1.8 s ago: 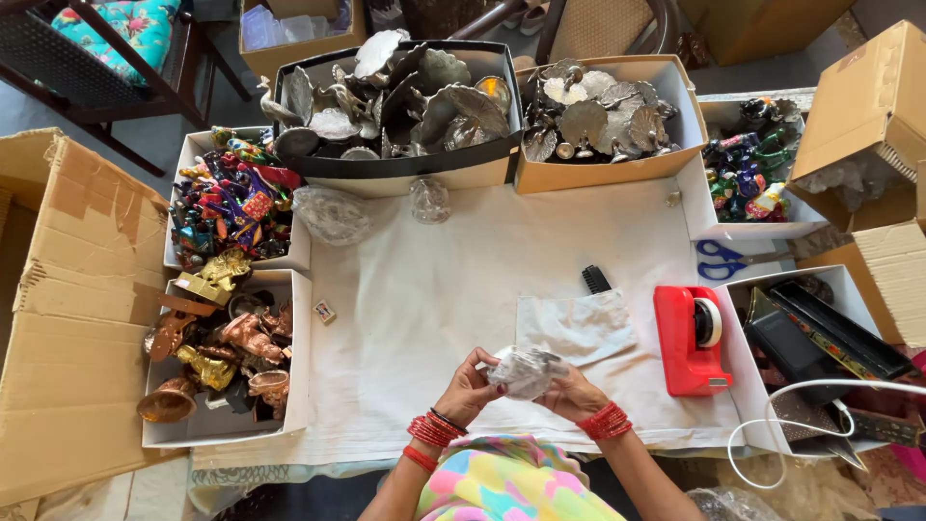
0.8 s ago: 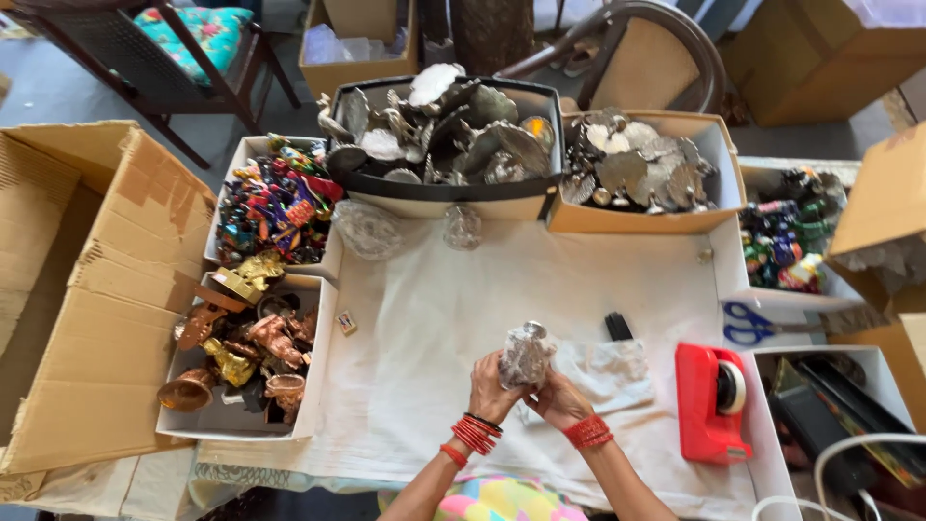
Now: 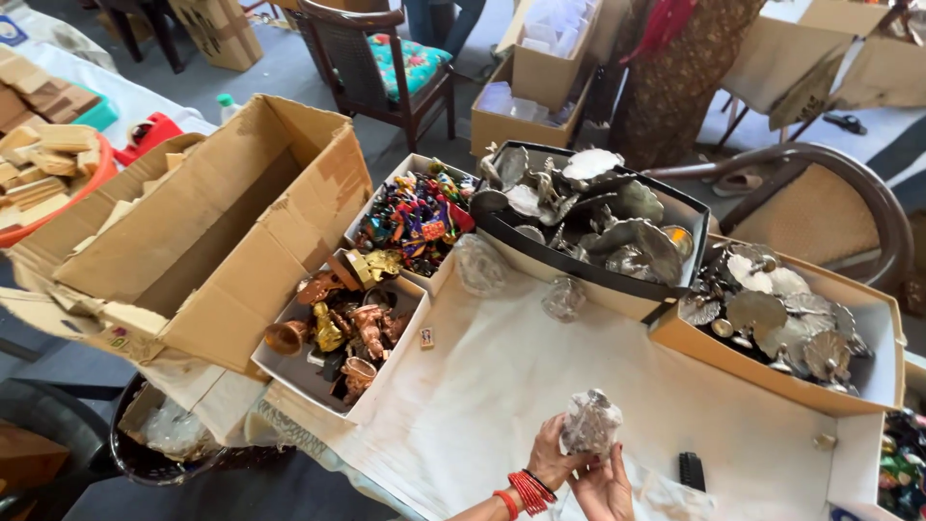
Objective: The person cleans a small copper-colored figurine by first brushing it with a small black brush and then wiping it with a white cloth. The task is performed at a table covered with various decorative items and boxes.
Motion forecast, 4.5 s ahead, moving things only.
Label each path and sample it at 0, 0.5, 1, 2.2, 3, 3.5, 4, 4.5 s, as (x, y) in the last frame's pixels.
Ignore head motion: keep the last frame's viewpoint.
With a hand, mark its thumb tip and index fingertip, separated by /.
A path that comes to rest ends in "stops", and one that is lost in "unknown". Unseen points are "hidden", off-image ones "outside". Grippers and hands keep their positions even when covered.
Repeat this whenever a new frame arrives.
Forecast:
plastic-wrapped figurine: (590, 424) (587, 435) (580, 450) (551, 410) (568, 412) (577, 403) (692, 384) (692, 384)
left hand: (596, 456)/(573, 414) (600, 454)/(577, 413) (598, 460)/(578, 419) (545, 427)/(532, 401) (550, 425)/(540, 393) (545, 415)/(538, 381) (532, 489)/(530, 458) outside
right hand: (618, 444)/(592, 433) (622, 446)/(601, 430) (622, 443)/(607, 426) (561, 423)/(558, 414) (571, 429)/(573, 423) (556, 467)/(571, 435) (534, 471)/(550, 438) (540, 503)/(555, 472)

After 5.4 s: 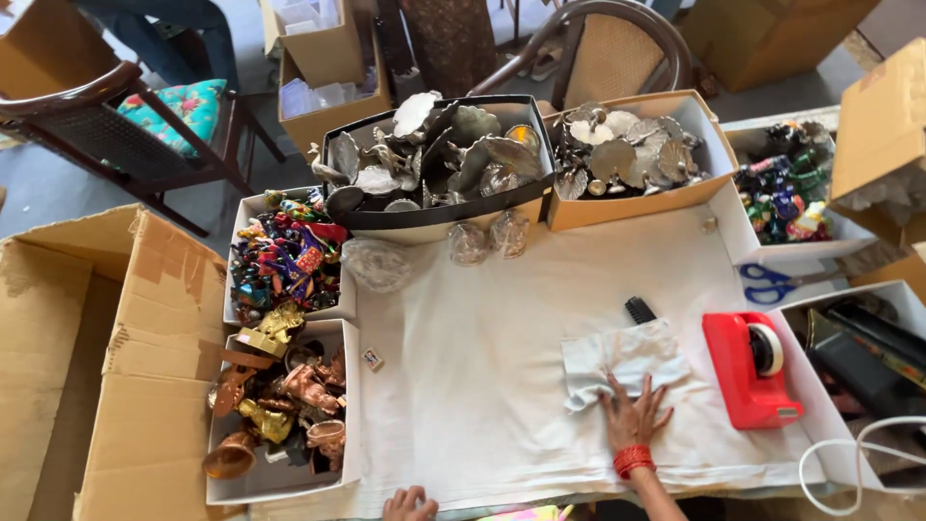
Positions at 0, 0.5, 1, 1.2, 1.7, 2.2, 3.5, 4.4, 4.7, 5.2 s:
white cloth: (622, 363) (512, 470) (442, 517) outside (573, 310) (467, 455) (563, 414) (581, 379) (578, 388) (629, 410)
small black brush: (639, 311) (639, 311) (639, 311) (639, 311) (639, 311) (639, 311) (639, 311) (639, 311) (639, 311) (623, 300)
copper seated deity figurine: (231, 454) (231, 454) (231, 454) (231, 454) (231, 454) (231, 454) (187, 499) (482, 380) (509, 381) (540, 393)
left hand: (431, 508)/(434, 502) (445, 509)/(444, 514) (443, 513)/(442, 520) outside (380, 453)/(370, 444) (351, 459)/(322, 444) (222, 475)/(160, 504) (453, 387)/(486, 374) (482, 387)/(507, 377) (513, 418)/(530, 385)
right hand: (599, 392)/(610, 372) (544, 414)/(535, 404) (515, 286)/(507, 270) (471, 488)/(454, 489) (617, 283)/(615, 282) (507, 411)/(504, 417) (588, 382)/(582, 378) (620, 343)/(592, 328) (601, 351)/(597, 325) (619, 315)/(622, 290)

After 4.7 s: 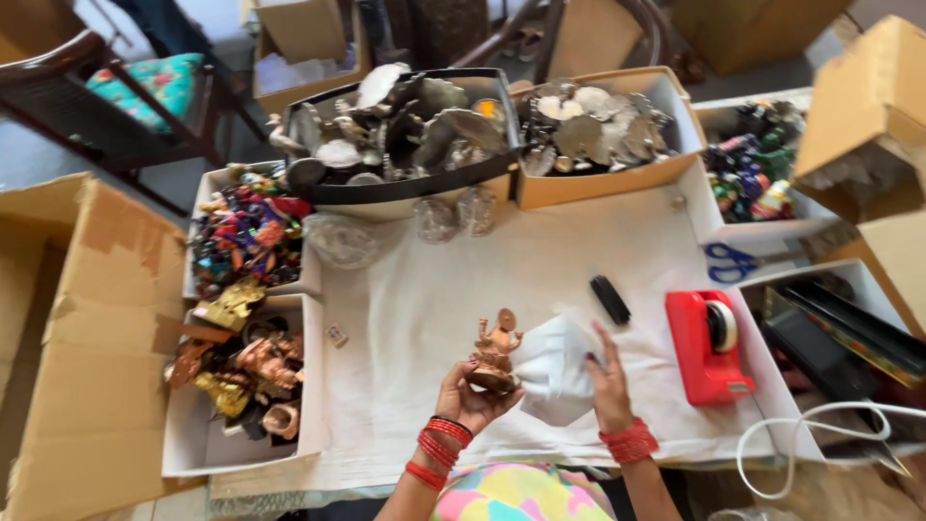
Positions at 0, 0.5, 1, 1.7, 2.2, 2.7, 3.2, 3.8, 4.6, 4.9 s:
white cloth: (557, 368) (598, 399) stops
small black brush: (609, 300) (622, 310) (605, 313) (539, 377) (517, 349) (514, 362) (510, 362) (513, 374) (488, 363) (499, 369)
copper seated deity figurine: (496, 355) (517, 365) (510, 351) (517, 341) (488, 323) (491, 330) (502, 334) (487, 336) (511, 340) (487, 338)
left hand: (472, 364)/(498, 362) (494, 393)/(517, 369) (487, 376)/(522, 356) (466, 342)/(514, 338) (448, 318)/(493, 321) (459, 328)/(495, 329) (470, 338)/(497, 336) (459, 337)/(487, 328) (469, 350)/(494, 340) (458, 345)/(481, 338)
right hand: (594, 357)/(596, 332) (621, 331)/(628, 307) (605, 330)/(613, 321) (559, 397)/(538, 362) (535, 365)/(517, 334) (537, 378)/(525, 347) (534, 381)/(525, 354) (535, 387)/(527, 361) (518, 379)/(503, 357) (524, 389)/(512, 366)

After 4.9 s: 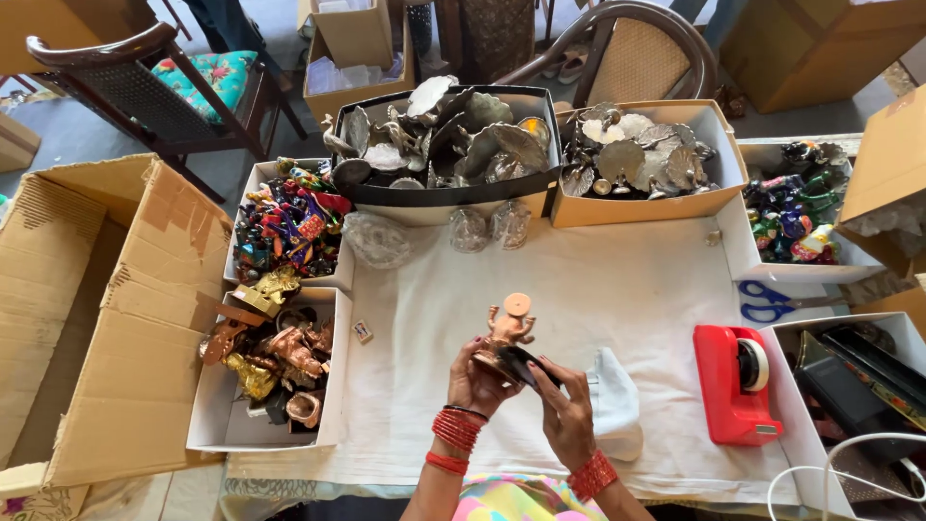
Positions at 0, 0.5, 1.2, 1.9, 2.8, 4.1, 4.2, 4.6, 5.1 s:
small black brush: (525, 366) (519, 367) (511, 356) (512, 364) (521, 370) (508, 362) (523, 384) (506, 370) (507, 371)
copper seated deity figurine: (508, 336) (498, 334) (530, 342) (522, 342) (510, 343) (517, 342) (503, 347) (524, 354) (519, 350)
left hand: (475, 342)/(498, 336) (466, 338)/(493, 331) (482, 341)/(516, 334) (482, 345)/(510, 330) (471, 339)/(504, 333) (475, 343)/(513, 333) (467, 340)/(505, 334) (474, 352)/(522, 344) (474, 352)/(505, 353)
right hand: (542, 388)/(532, 365) (534, 390)/(527, 366) (528, 376)/(518, 353) (525, 383)/(516, 360) (525, 389)/(518, 366) (521, 388)/(512, 364) (532, 408)/(524, 389) (515, 393)/(507, 371) (514, 392)/(505, 370)

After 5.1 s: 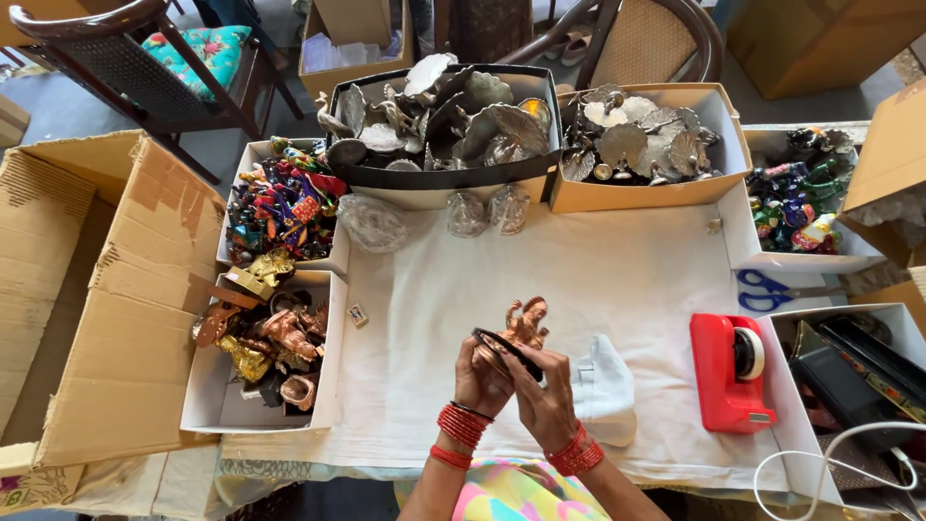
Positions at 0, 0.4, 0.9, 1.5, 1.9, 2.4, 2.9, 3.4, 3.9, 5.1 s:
small black brush: (508, 353) (526, 375) (529, 372) (519, 352) (520, 351) (515, 352) (506, 356) (503, 350) (501, 354) (524, 363)
copper seated deity figurine: (519, 333) (501, 332) (496, 332) (508, 328) (493, 326) (509, 329) (512, 328) (518, 330) stops
left hand: (474, 334)/(506, 335) (462, 322)/(491, 315) (452, 326)/(489, 317) (478, 336)/(496, 315) (462, 330)/(498, 306) (460, 323)/(507, 314) (461, 324)/(494, 321) (467, 326)/(500, 321) (466, 329)/(500, 328) (477, 326)/(502, 318)
right hand: (515, 374)/(505, 352) (532, 396)/(522, 376) (530, 394)/(523, 372) (522, 375)/(515, 348) (525, 379)/(517, 352) (521, 376)/(510, 351) (519, 379)/(505, 357) (515, 373)/(503, 352) (516, 379)/(498, 361) (536, 392)/(527, 374)

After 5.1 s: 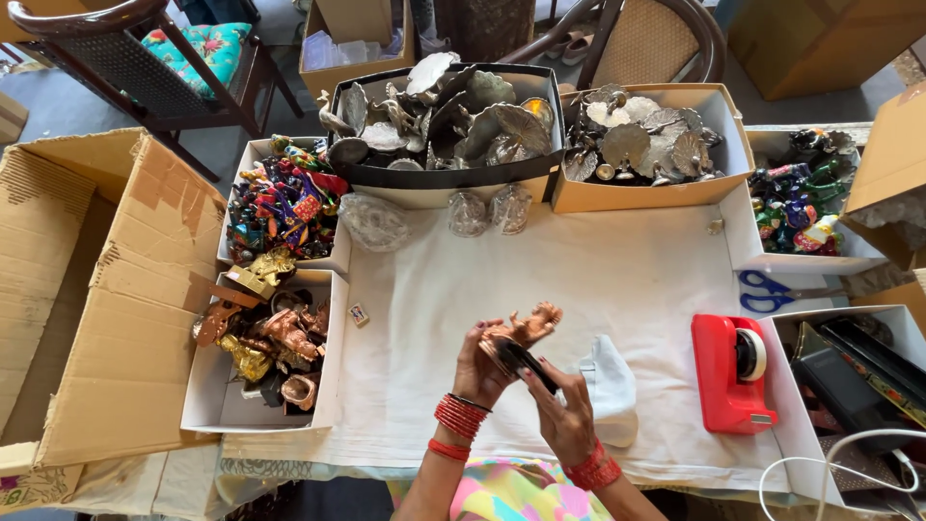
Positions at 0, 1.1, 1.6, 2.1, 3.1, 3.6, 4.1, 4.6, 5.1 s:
small black brush: (524, 363) (528, 359) (526, 345) (519, 341) (522, 335) (523, 337) (526, 343) stops
copper seated deity figurine: (519, 334) (520, 338) (519, 337) (513, 345) (531, 347) (528, 341) (519, 341) (505, 347) (493, 345)
left hand: (476, 326)/(501, 318) (477, 326)/(510, 328) (486, 334)/(489, 327) (482, 336)/(485, 333) (492, 337)/(507, 343) (484, 332)/(521, 331) (479, 331)/(512, 330) (476, 336)/(514, 325) (466, 333)/(500, 321)
right hand: (535, 392)/(526, 374) (534, 383)/(527, 364) (537, 370)/(530, 343) (531, 367)/(523, 335) (531, 357)/(522, 331) (529, 363)/(521, 336) (528, 364)/(524, 340) (539, 369)/(533, 348) (538, 378)/(534, 353)

